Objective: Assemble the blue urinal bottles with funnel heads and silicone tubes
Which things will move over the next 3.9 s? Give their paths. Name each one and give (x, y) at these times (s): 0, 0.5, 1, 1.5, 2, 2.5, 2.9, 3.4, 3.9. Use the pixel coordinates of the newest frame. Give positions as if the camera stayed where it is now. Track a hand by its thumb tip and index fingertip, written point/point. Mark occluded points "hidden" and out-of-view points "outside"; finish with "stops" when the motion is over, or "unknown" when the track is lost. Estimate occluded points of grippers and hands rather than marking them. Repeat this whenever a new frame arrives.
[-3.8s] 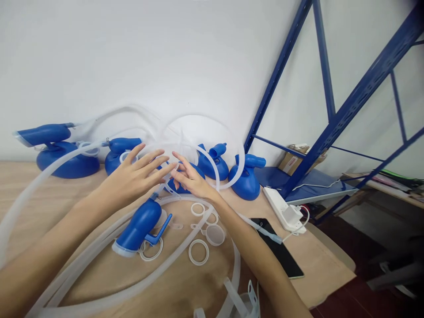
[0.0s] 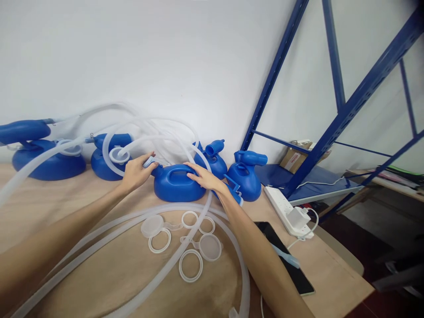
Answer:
blue funnel head: (235, 194) (235, 194) (235, 194) (235, 194) (235, 194) (230, 197) (195, 195) (157, 159) (175, 156)
coiled silicone tube with cap: (161, 143) (160, 142) (161, 142) (159, 141) (163, 138) (165, 139) (169, 136) (166, 136) (163, 134)
left hand: (154, 161)/(155, 153) (162, 168)/(166, 165) (164, 166)/(159, 169) (162, 167)/(161, 168) (154, 173)/(157, 160) (108, 170)/(122, 157) (173, 206)/(178, 162) (150, 152)/(150, 151) (178, 160)/(174, 154)
right hand: (186, 174)/(182, 162) (186, 174)/(182, 162) (186, 174)/(182, 162) (186, 175)/(182, 163) (186, 174)/(183, 161) (197, 148)/(195, 138) (212, 142)/(214, 138) (187, 160)/(199, 147) (182, 178)/(180, 166)

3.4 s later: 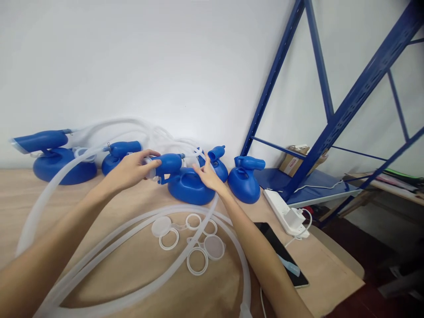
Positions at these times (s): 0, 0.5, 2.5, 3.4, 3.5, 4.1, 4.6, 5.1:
blue urinal bottle: (189, 188) (188, 192) (184, 188) (147, 176) (144, 176) (137, 178) stops
blue funnel head: (167, 164) (182, 162) (181, 157) (145, 149) (141, 149) stops
blue urinal bottle: (219, 171) (219, 171) (219, 171) (219, 171) (219, 171) (208, 170) (203, 171) (205, 171)
left hand: (161, 159)/(160, 157) (184, 165)/(180, 160) (191, 174)/(163, 154) (151, 164)/(148, 158) (147, 165)/(145, 158) (163, 237)/(177, 222) (167, 249)/(172, 234) (161, 253)/(167, 241)
right hand: (192, 165)/(203, 153) (188, 182)/(185, 171) (185, 199)/(185, 169) (212, 176)/(222, 164) (213, 176)/(223, 164) (206, 180)/(209, 167) stops

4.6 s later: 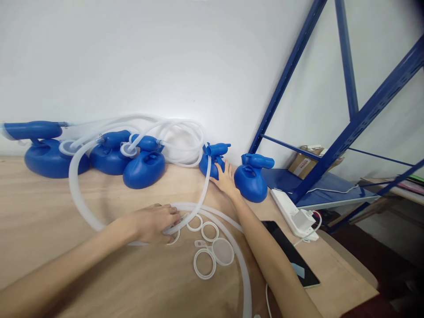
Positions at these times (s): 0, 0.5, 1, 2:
large white ring: (171, 235) (170, 237) (167, 236) (157, 224)
long silicone tube: (136, 243) (136, 243) (128, 248) (129, 237)
left hand: (171, 243)/(176, 229) (165, 246)/(171, 235) (160, 245)/(186, 234) (151, 235)/(163, 224)

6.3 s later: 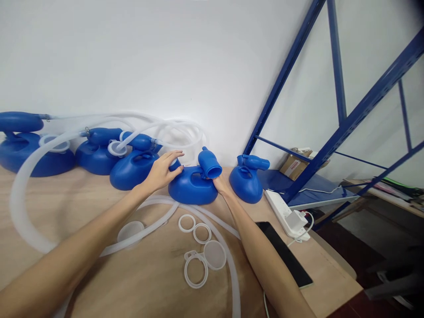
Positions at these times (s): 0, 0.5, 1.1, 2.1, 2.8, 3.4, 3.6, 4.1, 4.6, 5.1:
blue urinal bottle: (192, 186) (189, 185) (194, 186) (195, 186) (200, 192) (200, 193) (200, 193) (197, 193) (196, 186) (194, 186)
small white ring: (187, 223) (187, 223) (187, 223) (192, 226) (199, 170) (200, 168) (200, 169) (197, 165) (199, 163) (202, 163)
small translucent lid with tab: (131, 233) (131, 233) (131, 233) (131, 233) (131, 233) (131, 233) (131, 233) (131, 233) (156, 221) (180, 210)
left hand: (183, 166)/(184, 155) (183, 167)/(184, 155) (185, 165)/(181, 147) (182, 232)/(204, 222) (200, 176)/(204, 163) (198, 175)/(205, 164) (195, 176)/(204, 167) (187, 180)/(194, 169) unknown

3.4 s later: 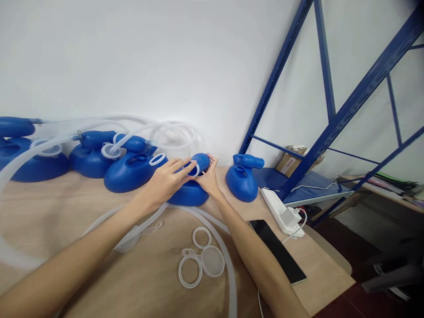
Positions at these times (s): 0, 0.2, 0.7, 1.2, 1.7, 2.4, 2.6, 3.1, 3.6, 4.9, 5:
blue urinal bottle: (187, 193) (189, 193) (185, 192) (184, 186) (184, 186) (184, 192) (184, 192) (183, 192) (188, 184) stops
blue funnel head: (200, 163) (200, 164) (199, 163) (200, 163) (201, 162) (199, 165) (198, 166) (199, 165) (189, 155) (198, 169) (196, 170)
small translucent lid with tab: (127, 239) (127, 239) (127, 239) (151, 225) (173, 211) (192, 169) (191, 171) (182, 161) (173, 150) (177, 160) (175, 161)
left hand: (192, 175)/(198, 164) (189, 177)/(198, 167) (180, 181)/(188, 170) unknown

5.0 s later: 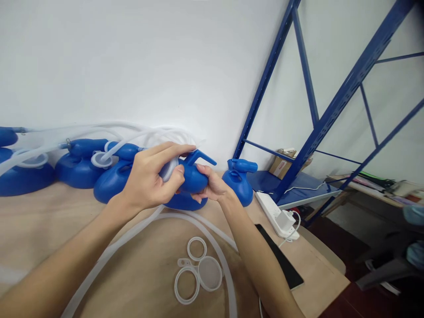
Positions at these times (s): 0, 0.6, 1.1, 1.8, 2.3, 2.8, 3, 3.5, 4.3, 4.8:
blue funnel head: (191, 178) (190, 175) (195, 180) (192, 178) (226, 142) (207, 158) (204, 163) (203, 164) (205, 164) (199, 168)
small translucent lid with tab: (170, 170) (172, 178) hidden hidden (227, 122) (201, 146) (195, 151) (193, 154) (198, 152) hidden
large translucent lid with tab: (209, 273) (209, 273) (209, 273) (209, 273) (209, 273) (207, 257) (202, 252) (197, 260) (207, 227) (155, 159)
small white ring: (197, 248) (197, 248) (197, 248) (197, 248) (197, 248) (195, 239) (192, 234) (194, 231) (188, 245) (188, 245)
left hand: (183, 164)/(198, 149) (187, 171)/(197, 163) (186, 179)/(193, 180) (186, 179)/(208, 172) unknown
right hand: (191, 160)/(177, 178) (206, 146)/(187, 154) (195, 159)/(186, 153) (199, 160)/(192, 157) (244, 131)/(238, 130) (215, 148)/(213, 147) (209, 153)/(207, 151) (207, 153)/(206, 152) (206, 154)/(213, 144) (191, 168)/(192, 165)

